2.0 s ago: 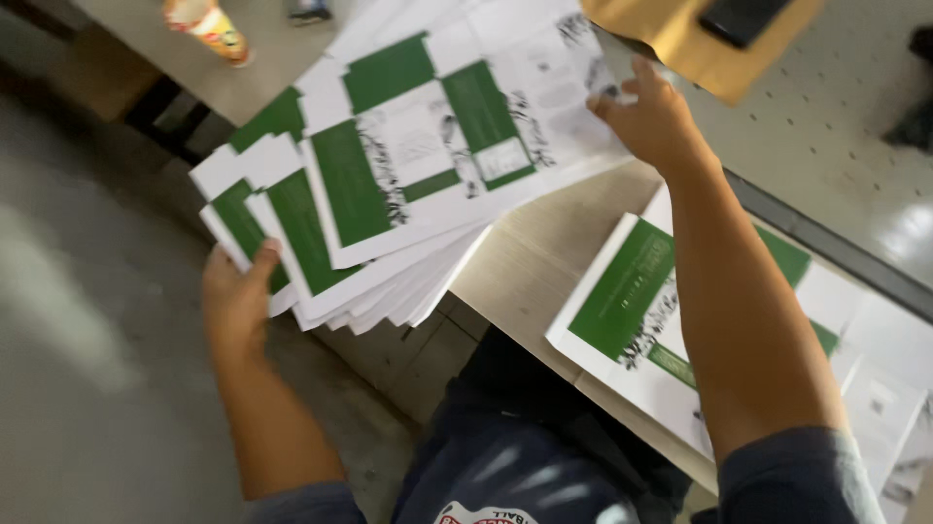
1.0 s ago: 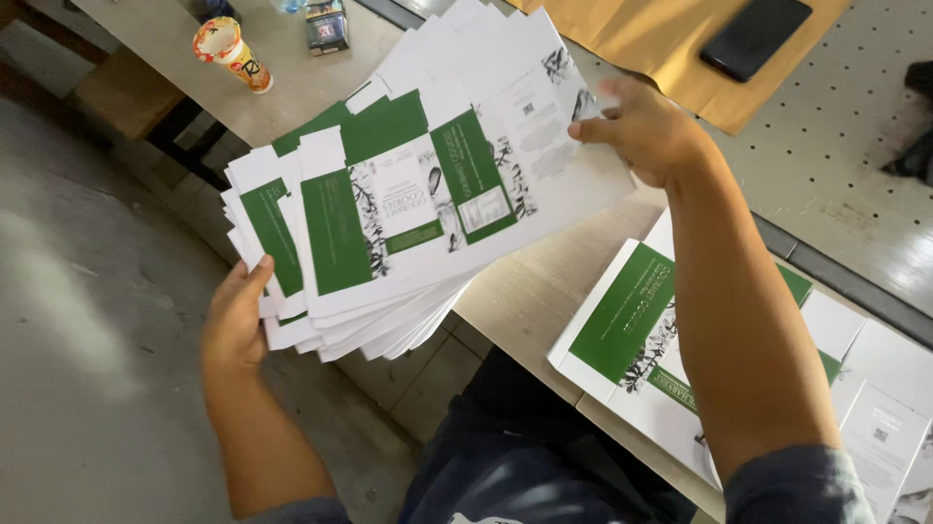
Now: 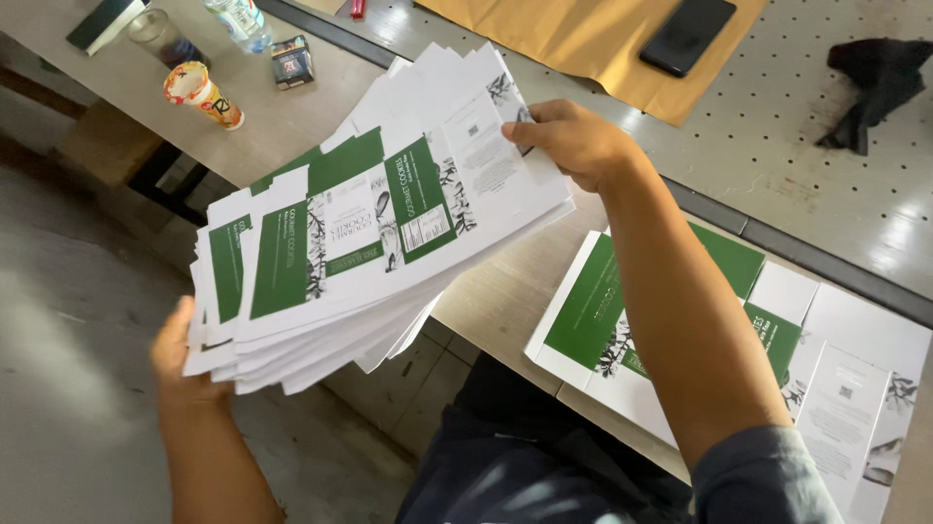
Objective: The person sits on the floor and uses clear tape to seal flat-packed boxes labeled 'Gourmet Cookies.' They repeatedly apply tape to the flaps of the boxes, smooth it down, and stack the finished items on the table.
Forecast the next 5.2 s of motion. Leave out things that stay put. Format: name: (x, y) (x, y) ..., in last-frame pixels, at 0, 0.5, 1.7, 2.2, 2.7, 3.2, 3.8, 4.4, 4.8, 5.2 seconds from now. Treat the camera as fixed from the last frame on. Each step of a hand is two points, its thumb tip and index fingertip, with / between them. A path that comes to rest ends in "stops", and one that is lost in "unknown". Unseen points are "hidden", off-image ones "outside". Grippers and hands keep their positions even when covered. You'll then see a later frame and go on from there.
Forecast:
bundle of flat green-and-white cookie boxes: (372, 226) (393, 252) (828, 341) (856, 370) (826, 352) (878, 390) (882, 379) (931, 399) (870, 397) (844, 366)
left hand: (189, 308)/(232, 300) (256, 359)/(247, 320) (548, 294)/(498, 215) (627, 318)/(670, 258) (594, 298)/(595, 214) (624, 283)/(619, 206) (615, 263)/(605, 206) (645, 274)/(666, 228) (625, 299)/(604, 180) (625, 289)/(630, 185)
right hand: (506, 138)/(496, 150) (551, 214)/(542, 188) outside outside outside outside outside outside outside outside

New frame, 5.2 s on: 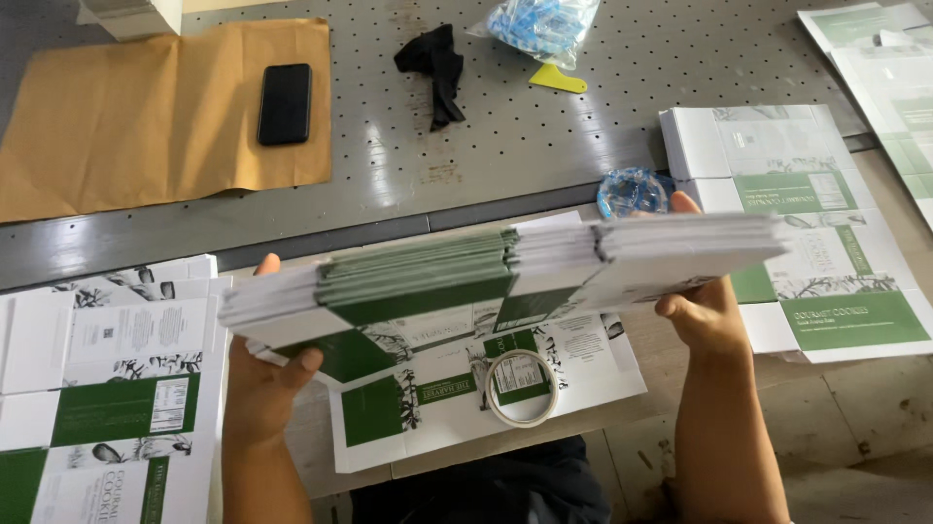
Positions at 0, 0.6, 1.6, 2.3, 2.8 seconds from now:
bundle of flat green-and-white cookie boxes: (488, 291) (486, 261) (506, 291) (533, 286) (511, 293)
left hand: (307, 365)/(269, 270) (284, 373)/(281, 333) (315, 373)/(280, 292) (353, 362)/(295, 308) (357, 348)/(332, 314)
right hand: (674, 315)/(682, 207) (684, 297)/(698, 332) (647, 259)/(643, 208) (663, 307)/(673, 284) (652, 307)/(687, 254)

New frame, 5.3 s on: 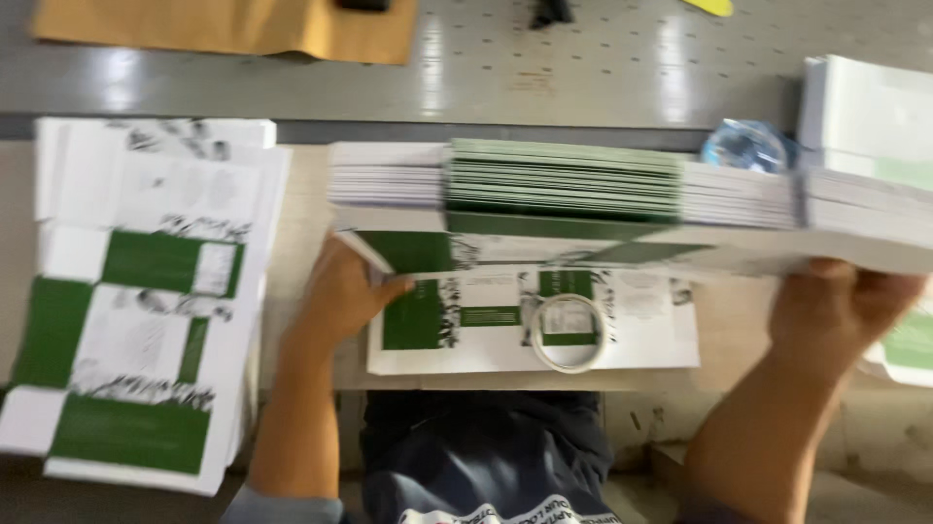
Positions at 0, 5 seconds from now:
left hand: (420, 287)/(406, 278) (287, 374)/(185, 351)
right hand: (825, 255)/(860, 229) (711, 266)/(720, 273)

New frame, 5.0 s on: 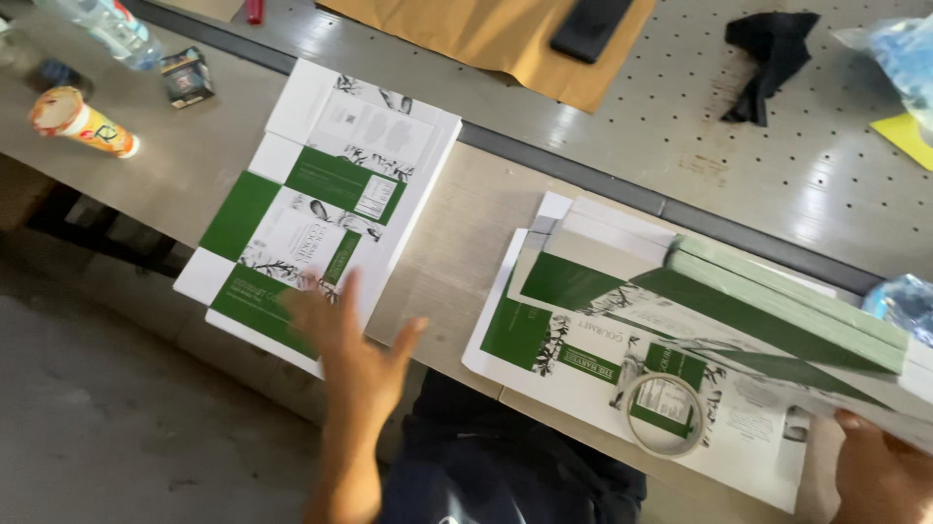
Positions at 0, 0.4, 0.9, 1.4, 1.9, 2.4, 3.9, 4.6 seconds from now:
bundle of flat green-and-white cookie boxes: (744, 320) (766, 323) (783, 335) (816, 275) (648, 311) (633, 209) (595, 105) (709, 132)
left hand: (429, 331)/(363, 277) (571, 305)/(547, 190) (574, 317)/(582, 267) (581, 282)/(581, 250) (498, 361)/(507, 318) (555, 280)/(557, 248) (583, 178)/(566, 154) (666, 208)/(632, 184)
right hand: (841, 415)/(849, 427) (839, 418)/(880, 406) (837, 419)/(899, 405) (890, 393)/outside (839, 315)/(843, 316) (916, 420)/(906, 409) (864, 420)/(868, 409) (851, 424)/(863, 407)

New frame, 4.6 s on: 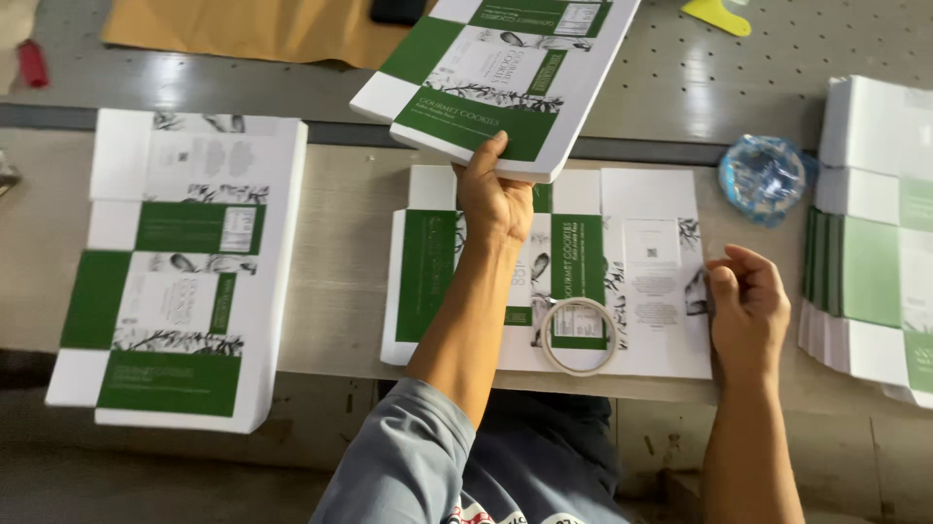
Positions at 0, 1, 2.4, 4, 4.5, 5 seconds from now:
bundle of flat green-and-white cookie boxes: (510, 61) (415, 71) (252, 127) (187, 268) (191, 269) (181, 277)
left hand: (503, 146)/(468, 133) (438, 143)/(433, 132) (256, 219)/(247, 213) (199, 397)/(196, 379) (196, 397)/(190, 384) (134, 414)/(161, 380)

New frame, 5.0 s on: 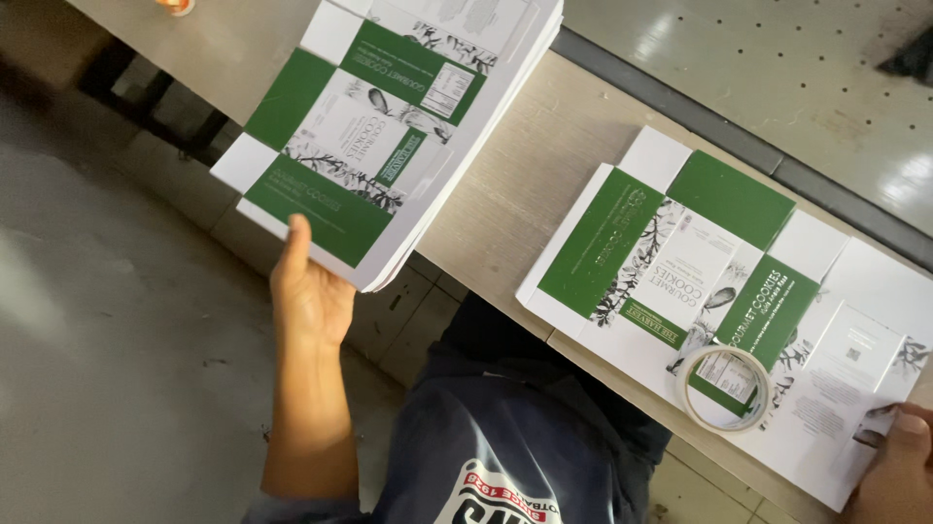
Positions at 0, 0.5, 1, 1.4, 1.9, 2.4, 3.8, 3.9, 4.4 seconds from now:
bundle of flat green-and-white cookie boxes: (386, 116) (422, 109) stops
roll of tape: (723, 389) (723, 389) (732, 394) (740, 388) (720, 433) (751, 420) (639, 407) (639, 408) (671, 423)
left hand: (301, 224)/(324, 203) (309, 237)/(284, 236) (652, 320)/(674, 283) (746, 363)/(739, 363) (663, 318)/(660, 291) (564, 256)/(545, 272) (607, 308)/(609, 282) (612, 313)/(610, 281) (609, 322)/(613, 281)
right hand: (905, 429)/(884, 419) (914, 453)/outside (755, 372)/(759, 356) (733, 405)/(752, 390) (728, 408)/(729, 391) (822, 411)/(825, 405) (641, 361)/(635, 364) (641, 362)/(635, 364) (676, 399)/(644, 367)

